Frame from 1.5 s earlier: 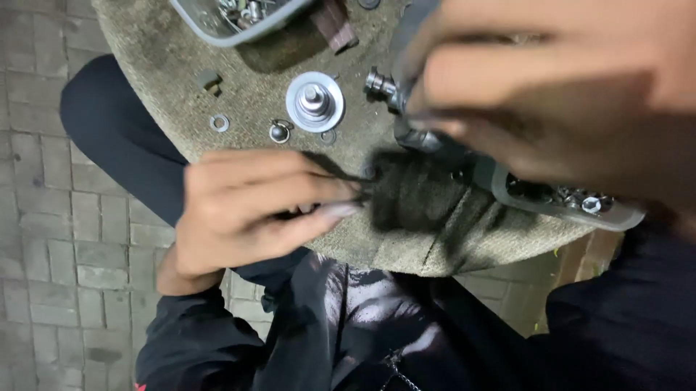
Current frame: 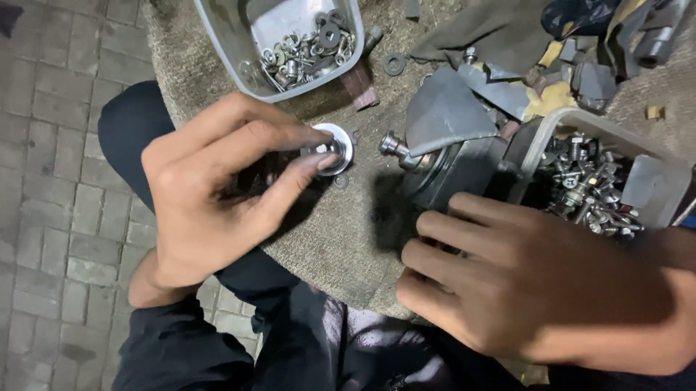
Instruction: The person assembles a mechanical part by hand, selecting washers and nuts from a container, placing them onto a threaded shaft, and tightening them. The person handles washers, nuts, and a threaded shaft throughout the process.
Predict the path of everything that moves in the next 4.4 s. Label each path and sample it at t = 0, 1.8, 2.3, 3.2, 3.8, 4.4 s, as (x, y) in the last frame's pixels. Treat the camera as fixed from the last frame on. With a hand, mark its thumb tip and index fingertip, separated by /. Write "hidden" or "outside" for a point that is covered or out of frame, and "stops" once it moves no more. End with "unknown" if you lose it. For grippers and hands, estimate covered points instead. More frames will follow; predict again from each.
clear plastic tub of washers: (283, 38) hidden (299, 37) (275, 25) (285, 20) (253, 12)
right hand: (399, 286)/(417, 283) (445, 326)/(429, 253) (465, 257)/(415, 222) (449, 245)/(398, 221) (415, 55)/(401, 40) (231, 42)/(241, 26)

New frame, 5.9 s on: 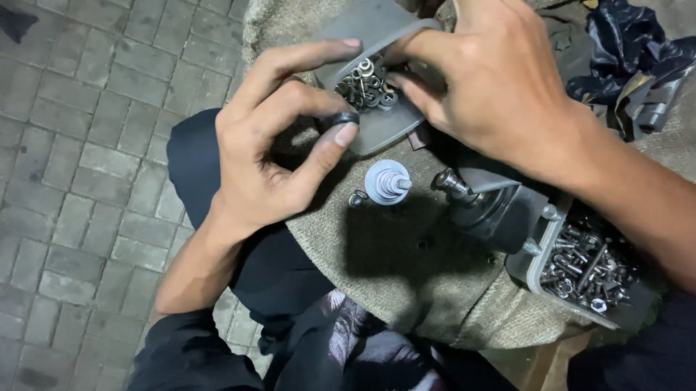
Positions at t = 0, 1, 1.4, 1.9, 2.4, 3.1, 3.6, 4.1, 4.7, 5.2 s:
left hand: (348, 121)/(349, 117) (345, 118)/(345, 113) (345, 119)/(346, 117) (350, 123)/(353, 120) (343, 119)/(346, 118) (352, 131)/(352, 126) (348, 124)/(351, 123) (348, 121)/(349, 119) (346, 121)/(347, 119) (338, 111)/(337, 108)
right hand: (395, 80)/(404, 50) (406, 64)/(426, 64) (414, 66)/(426, 40) (415, 84)/(429, 46) (449, 33)/(480, 3) (390, 97)/(386, 56) (405, 100)/(424, 70) (412, 71)/(419, 64) (407, 63)/(420, 51) (427, 51)/(444, 26)

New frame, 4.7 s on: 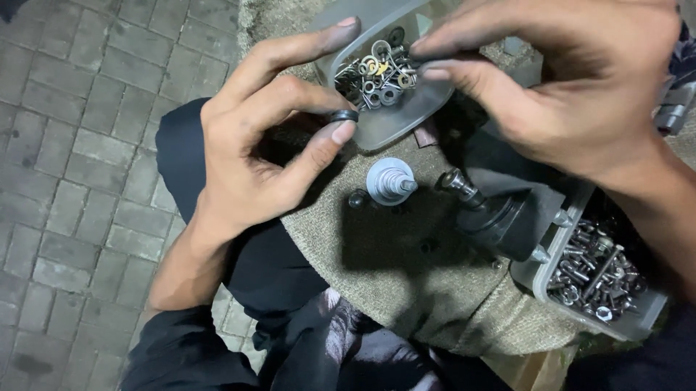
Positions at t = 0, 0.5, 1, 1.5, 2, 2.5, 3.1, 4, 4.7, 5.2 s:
left hand: (348, 118)/(349, 116) (340, 107)/(338, 104) (345, 112)/(345, 113) (352, 113)/(349, 105) (347, 114)/(347, 112) (347, 111)/(344, 108) (348, 113)/(347, 108) (345, 118)/(347, 113) stops
right hand: (417, 56)/(432, 42) (440, 43)/(460, 16) (425, 41)/(422, 42) (364, 76)/(380, 86) (407, 38)/(417, 57) (445, 38)/(454, 74) (393, 69)/(399, 68) (399, 73)/(409, 81) (412, 67)/(401, 56) (424, 70)/(451, 98)

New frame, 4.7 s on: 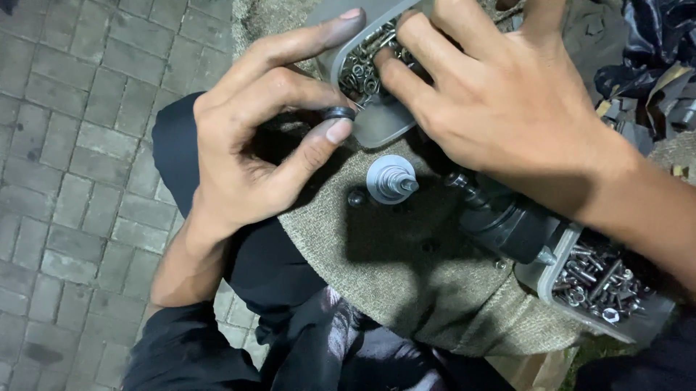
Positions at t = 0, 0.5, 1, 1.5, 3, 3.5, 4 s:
clear plastic tub of washers: (383, 65) (384, 67) (384, 66) (386, 64) (388, 71) (419, 62) (419, 62)
thick metal ring spacer: (339, 113) (341, 117) (339, 118) (342, 115) (339, 96) (495, 183) (470, 235)
dark flat washer: hidden hidden hidden hidden (452, 86) (514, 189) (482, 236)
left hand: (349, 118)/(351, 112) (349, 121)/(350, 115) (349, 123)/(351, 117) (350, 122)/(351, 114) (349, 111)/(328, 116) (506, 217)/(489, 192) (476, 249)/(456, 223)
right hand: (417, 62)/(406, 50) (429, 66)/(458, 95) (424, 63)/(445, 81) (404, 72)/(413, 74) (451, 86)/(472, 53) (512, 170)/(540, 155) (483, 223)/(492, 201)

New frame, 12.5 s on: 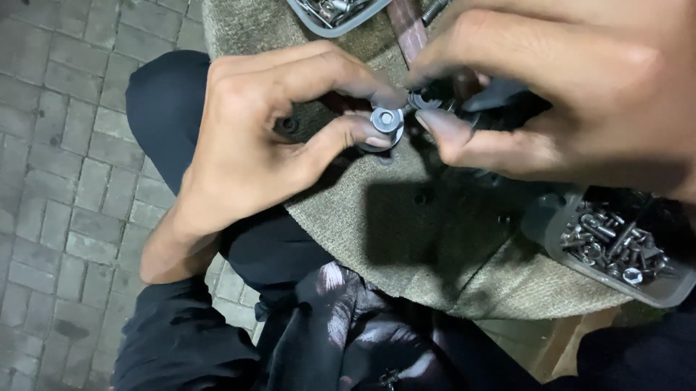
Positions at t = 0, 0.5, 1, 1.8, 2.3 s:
dark flat washer: hidden (417, 104) (419, 118) (397, 120) (396, 117)
left hand: (397, 124)/(395, 105) (389, 124)/(382, 98) (386, 116)/(383, 94) (384, 122)/(380, 98) (379, 126)/(376, 103)

